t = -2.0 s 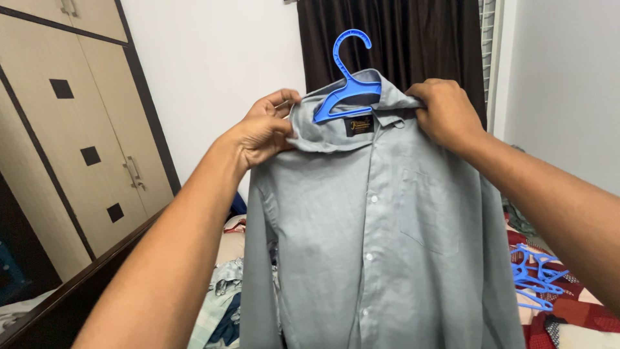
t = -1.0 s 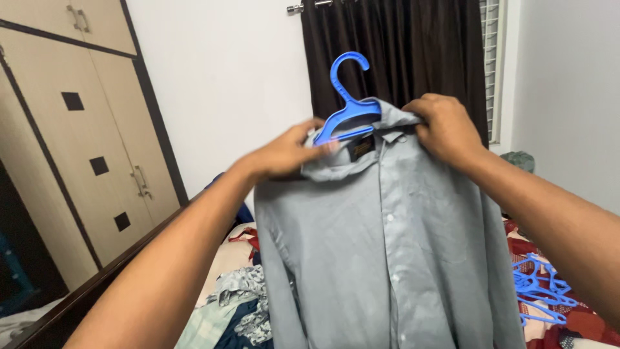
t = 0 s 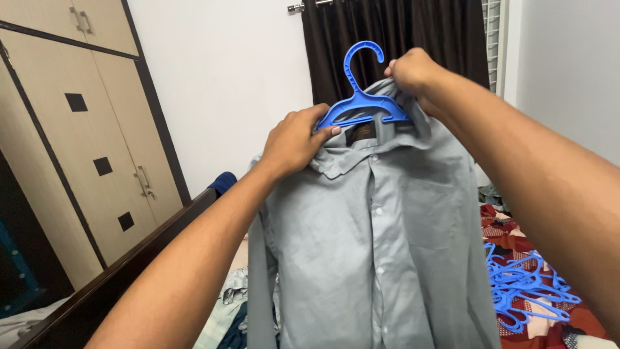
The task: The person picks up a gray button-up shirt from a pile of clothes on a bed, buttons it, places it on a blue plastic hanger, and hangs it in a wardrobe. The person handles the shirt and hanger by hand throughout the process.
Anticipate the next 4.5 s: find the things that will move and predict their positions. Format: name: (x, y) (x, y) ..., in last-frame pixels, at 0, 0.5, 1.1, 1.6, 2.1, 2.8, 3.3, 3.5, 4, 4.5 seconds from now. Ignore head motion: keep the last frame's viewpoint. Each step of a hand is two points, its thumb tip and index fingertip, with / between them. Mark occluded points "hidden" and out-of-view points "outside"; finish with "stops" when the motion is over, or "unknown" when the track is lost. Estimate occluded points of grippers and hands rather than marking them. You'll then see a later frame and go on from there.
gray button-up shirt: (370, 242) (367, 240) (380, 239) (368, 245) (370, 241) (355, 237) (345, 239) (329, 245) (242, 275) (157, 295)
blue plastic hanger: (361, 101) (355, 102) (351, 104) (356, 111) (335, 107) (320, 122) (318, 152) (299, 165) (223, 208) (130, 218)
left hand: (339, 131)/(328, 120) (334, 130)/(321, 118) (334, 133)/(324, 124) (337, 136)/(321, 121) (320, 134)/(303, 129) (308, 146)/(294, 143) (306, 168)/(292, 158) (278, 181)/(273, 175) (186, 223)/(188, 214) (79, 238)/(80, 231)
right hand: (386, 64)/(380, 81) (367, 88)/(375, 83) (377, 90)/(374, 94) (403, 106)/(403, 102) (395, 98)/(388, 108) (368, 121)/(375, 121) (364, 140)/(363, 154) (338, 151)/(345, 166) (254, 200)/(261, 206) (174, 221)/(181, 212)

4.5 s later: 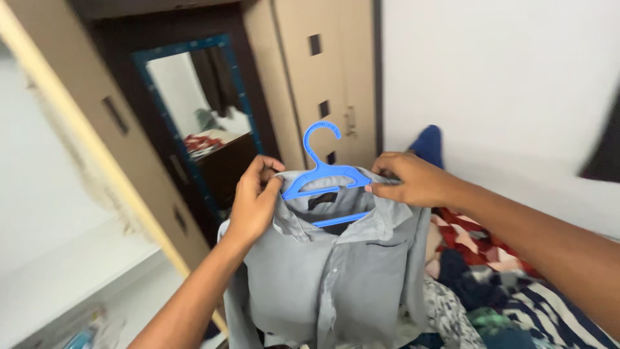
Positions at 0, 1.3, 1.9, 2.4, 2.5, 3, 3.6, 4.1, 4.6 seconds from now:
gray button-up shirt: (329, 271) (88, 306) (142, 213) (158, 154) (163, 145) (180, 128) (168, 108) (213, 119) (215, 115)
blue plastic hanger: (325, 172) (38, 203) (105, 111) (116, 72) (121, 66) (138, 56) (130, 33) (167, 38) (171, 33)
left hand: (278, 178)/(280, 171) (5, 217)/(14, 220) (75, 148)/(71, 136) (75, 86)/(71, 73) (71, 73)/(64, 58) (74, 43)/(58, 39) (115, 61)/(114, 50) (166, 55)/(171, 61) (161, 39)/(170, 49)
right hand: (368, 192)/(376, 180) (103, 218)/(112, 206) (140, 131)/(146, 107) (147, 82)/(152, 71) (148, 73)/(150, 63) (159, 58)/(160, 49) (156, 43)/(156, 28) (170, 37)/(177, 34) (176, 26)/(185, 20)

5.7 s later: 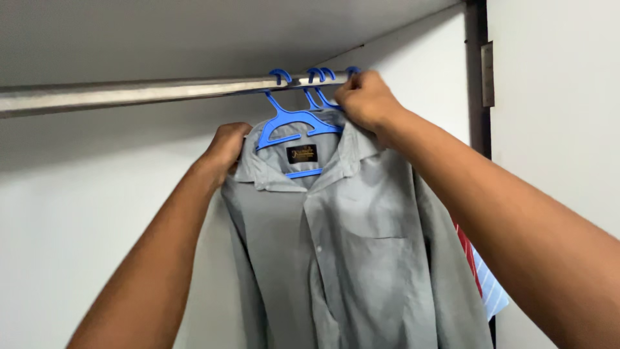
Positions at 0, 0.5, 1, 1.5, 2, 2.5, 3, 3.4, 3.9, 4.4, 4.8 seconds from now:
gray button-up shirt: (339, 242) (334, 245) (334, 241) (336, 245) (328, 251) (340, 252) (342, 249) (339, 248) (349, 248) (327, 243) (319, 251)
blue plastic hanger: (288, 117) (283, 120) (278, 121) (280, 117) (276, 124) (283, 114) (285, 114) (284, 119) (292, 118) (281, 116) (268, 123)
left hand: (249, 130)/(261, 137) (262, 117)/(265, 132) (258, 114)/(263, 126) (261, 109)/(263, 114) (249, 130)/(244, 137) (255, 146)/(242, 143) (258, 128)/(249, 140) (259, 147)/(238, 160) (245, 150)/(256, 149) (265, 162)/(267, 143) (255, 145)/(245, 144)
right hand: (338, 97)/(340, 96) (319, 97)/(319, 110) (319, 87)/(322, 99) (317, 100)/(331, 96) (319, 102)/(334, 103) (314, 136)/(335, 107) (317, 124)/(328, 112) (322, 129)/(327, 113) (348, 106)/(361, 99) (329, 134)/(356, 140) (323, 143)/(302, 126)

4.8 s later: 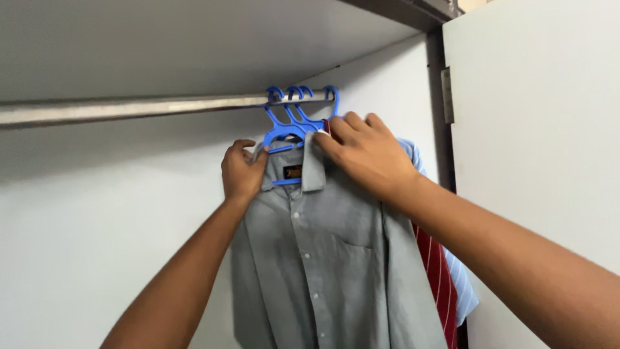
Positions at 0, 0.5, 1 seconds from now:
gray button-up shirt: (325, 254) (325, 259) (310, 265)
blue plastic hanger: (282, 131) (276, 139) (261, 140)
left hand: (264, 150)/(254, 149) (237, 145)/(234, 141) (237, 168)/(230, 161)
right hand: (338, 153)/(319, 136) (320, 157)/(309, 151) (310, 182)/(304, 171)

